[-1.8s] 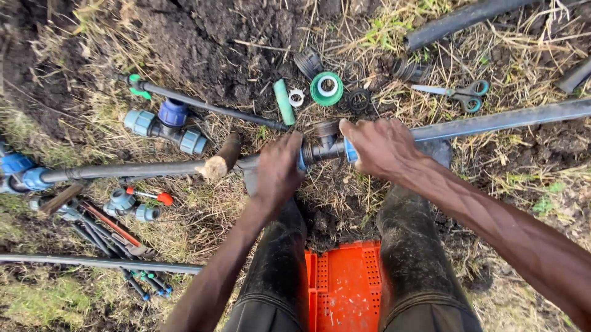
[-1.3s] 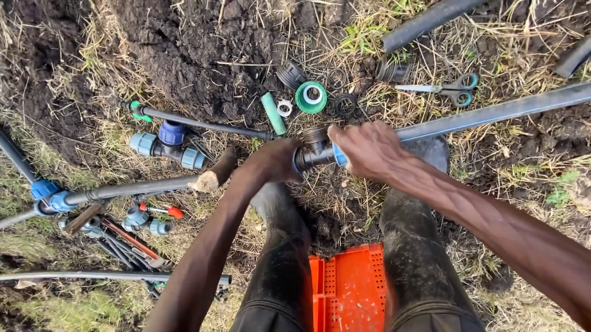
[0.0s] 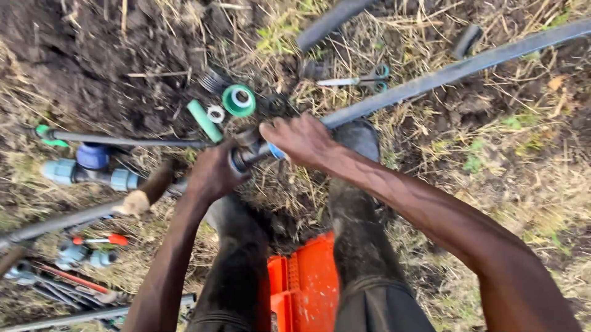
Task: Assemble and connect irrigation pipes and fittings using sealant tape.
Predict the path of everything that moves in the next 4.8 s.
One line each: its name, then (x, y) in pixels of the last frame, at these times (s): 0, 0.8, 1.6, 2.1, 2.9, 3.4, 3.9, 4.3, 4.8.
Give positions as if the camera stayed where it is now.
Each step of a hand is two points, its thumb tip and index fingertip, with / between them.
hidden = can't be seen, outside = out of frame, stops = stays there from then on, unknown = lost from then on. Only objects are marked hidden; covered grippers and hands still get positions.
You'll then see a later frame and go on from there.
long black pipe with blue stripe: (448, 74) (423, 82) (395, 97) (400, 102) (402, 97) (403, 95) (395, 96) stops
left hand: (251, 179)/(242, 153) (237, 168)/(229, 149) (242, 189)/(232, 153) (241, 185)/(237, 148) (252, 179)/(240, 157) (251, 184)/(244, 146) (245, 195)/(243, 153) (253, 178)/(236, 152) (250, 170)/(238, 148)
right hand: (282, 129)/(267, 130) (286, 138)/(258, 124) (289, 133)/(271, 131) (288, 138)/(270, 131) (292, 130)/(273, 128) (289, 132)/(265, 122) (282, 150)/(276, 137) (288, 152)/(274, 136) (287, 151)/(278, 138)

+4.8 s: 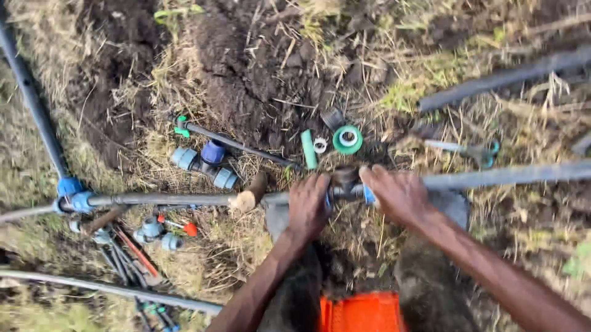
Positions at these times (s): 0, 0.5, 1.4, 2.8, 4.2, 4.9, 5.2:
left hand: (331, 200)/(328, 177) (327, 202)/(323, 173) (334, 218)/(337, 184) (334, 210)/(328, 185) (338, 209)/(329, 183) (337, 211)/(330, 191) (336, 206)/(330, 180)

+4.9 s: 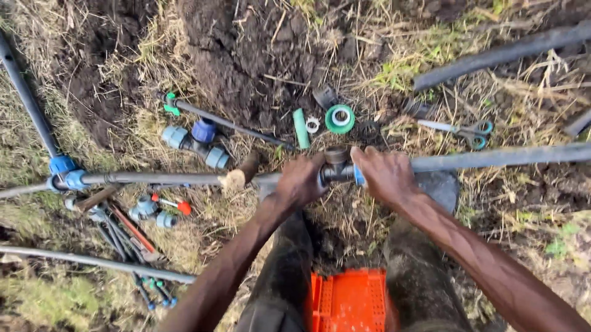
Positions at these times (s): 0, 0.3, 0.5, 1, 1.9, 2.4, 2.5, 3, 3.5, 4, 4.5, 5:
long black pipe with blue stripe: (504, 158) (506, 161) (502, 158) (499, 162) (501, 157) (498, 162) (492, 161) (505, 158) (516, 154) (495, 154) (508, 158) (505, 160)
left hand: (327, 189)/(322, 169) (327, 184)/(323, 158) (327, 193)/(326, 152) (332, 191)/(324, 168) (333, 198)/(329, 153) (325, 193)/(328, 163) (326, 192)/(329, 164) (335, 191)/(329, 167) (334, 183)/(326, 164) (342, 185)/(340, 148) (338, 185)/(338, 149) (338, 181)/(336, 150)
right hand: (371, 175)/(359, 151) (372, 171)/(361, 155) (372, 171)/(362, 154) (370, 180)/(365, 160) (374, 167)/(363, 156) (366, 181)/(360, 153) (360, 178)/(359, 159) (367, 175)/(361, 155) (359, 178)/(359, 151) (350, 182)/(353, 155) (352, 176)/(356, 143) (355, 179)/(357, 149)

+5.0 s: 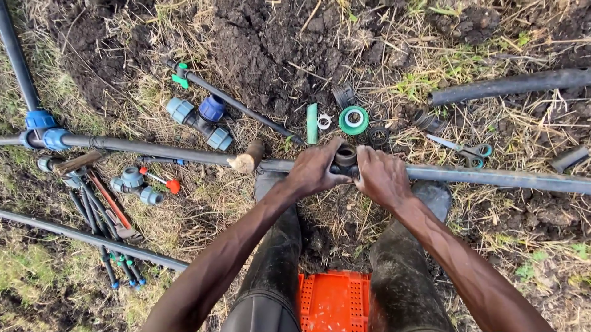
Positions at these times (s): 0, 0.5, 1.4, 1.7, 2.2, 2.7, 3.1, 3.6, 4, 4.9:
long black pipe with blue stripe: (502, 179) (498, 181) (496, 178) (489, 184) (511, 180) (511, 175) (510, 176) (513, 182) (514, 182) (487, 181)
left hand: (345, 181)/(346, 150) (345, 185)/(349, 149) (349, 153)/(347, 146) (323, 201)/(336, 162) (329, 188)/(334, 161) (326, 178)/(329, 161) (344, 188)/(336, 148) (346, 183)/(344, 151) (345, 184)/(344, 156) (297, 185)/(305, 158)
right hand: (356, 181)/(363, 152) (353, 180)/(362, 163) (355, 178)/(363, 154) (352, 183)/(363, 160) (376, 178)/(367, 165) (369, 179)/(364, 154) (359, 178)/(363, 158) (355, 176)/(365, 155) (354, 177)/(363, 157) (354, 195)/(366, 157)

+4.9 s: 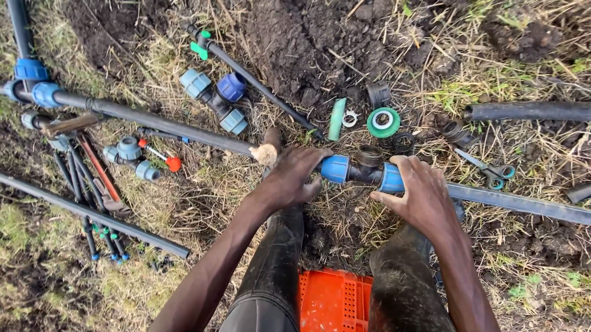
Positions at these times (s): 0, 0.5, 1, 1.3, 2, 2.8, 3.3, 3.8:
black tee fitting with blue compression nuts: (365, 172) (371, 172) (378, 173) (376, 172) (373, 173) (358, 169) stops
long black pipe with blue stripe: (522, 204) (547, 211) (536, 204) stops
black threaded end plug: (380, 94) (380, 94) (380, 94) (380, 94) (380, 94) (383, 87) (366, 140) (369, 138)
left hand: (321, 182)/(331, 154) (377, 190)/(382, 148) (389, 186)/(382, 166) (388, 173)/(375, 168) (380, 169)/(377, 148) (364, 148)/(363, 128) (350, 149)/(358, 115) (350, 143)/(359, 118)
right hand: (376, 199)/(393, 161) (434, 209)/(468, 184) (426, 220)/(432, 215) (429, 206)/(431, 206) (416, 209)/(419, 211) (377, 91)/(387, 90) (371, 162)/(369, 137) (368, 145)/(375, 135)

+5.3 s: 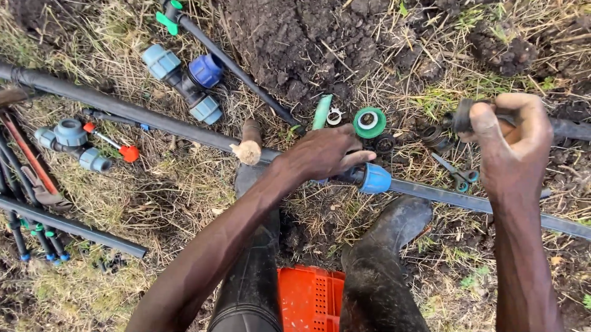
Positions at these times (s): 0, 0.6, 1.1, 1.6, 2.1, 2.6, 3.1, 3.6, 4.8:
black threaded end plug: (471, 117) (412, 102) (399, 106) stops
black threaded reducer bushing: (437, 139) (437, 139) (436, 141) (405, 157) (396, 153) (386, 146) (383, 144) (387, 152) (369, 137)
left hand: (372, 158)/(345, 165) (354, 142)/(355, 138) (350, 142)/(357, 136) (387, 172)/(395, 154) (378, 163)/(385, 153) (364, 147)/(371, 143) (363, 146)/(367, 141) (382, 154)/(387, 145) (346, 151)/(355, 131)
right hand: (480, 107)/(494, 103) (445, 136)/(454, 131) (436, 155)/(454, 142) (413, 179)/(424, 148) (401, 174)/(411, 148) (392, 157)/(392, 143) (388, 152)/(392, 136) (406, 148)/(392, 136) (375, 141)/(364, 118)

